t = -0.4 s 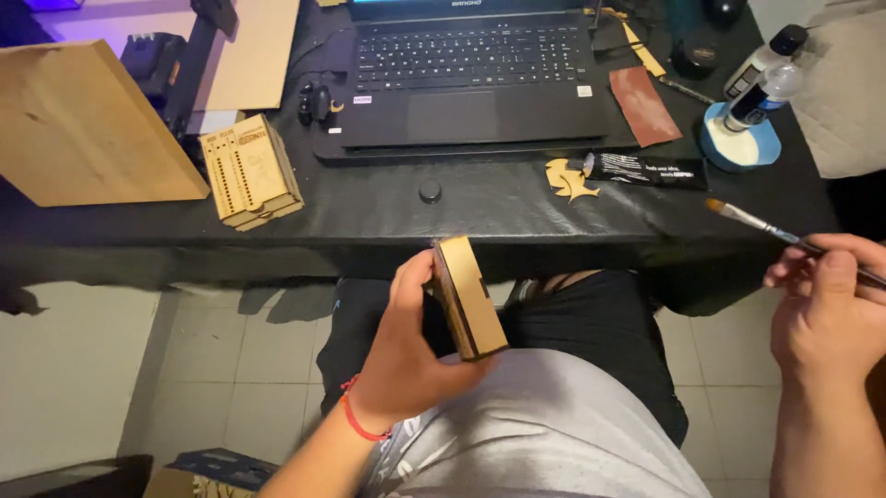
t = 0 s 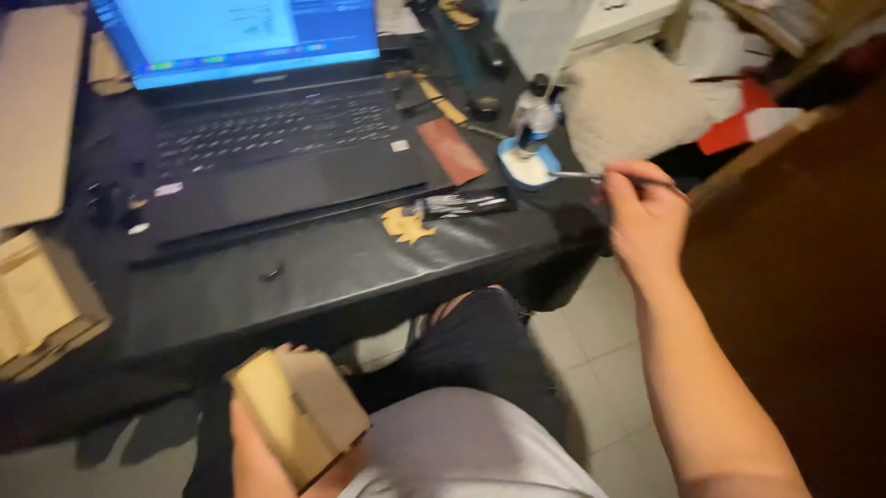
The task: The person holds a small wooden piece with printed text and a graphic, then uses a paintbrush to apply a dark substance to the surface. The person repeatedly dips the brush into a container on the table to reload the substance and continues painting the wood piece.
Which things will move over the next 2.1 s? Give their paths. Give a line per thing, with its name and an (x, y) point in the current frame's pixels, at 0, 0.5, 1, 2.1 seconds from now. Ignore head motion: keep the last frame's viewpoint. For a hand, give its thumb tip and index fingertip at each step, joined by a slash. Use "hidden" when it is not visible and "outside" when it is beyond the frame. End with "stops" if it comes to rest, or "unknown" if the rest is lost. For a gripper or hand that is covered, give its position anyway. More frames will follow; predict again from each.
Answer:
small laser-cut wooden box: (299, 415) (286, 419) (319, 426) (393, 382)
black-handled paintbrush: (611, 178) (585, 154) (620, 167) (468, 423)
left hand: (262, 364)/(287, 346) (285, 411)/(285, 381) (382, 465)/(311, 366) (399, 429)/(355, 320)
right hand: (613, 174)/(606, 173) (566, 160)/(565, 161) (611, 160)/(616, 162) (508, 462)/(508, 451)

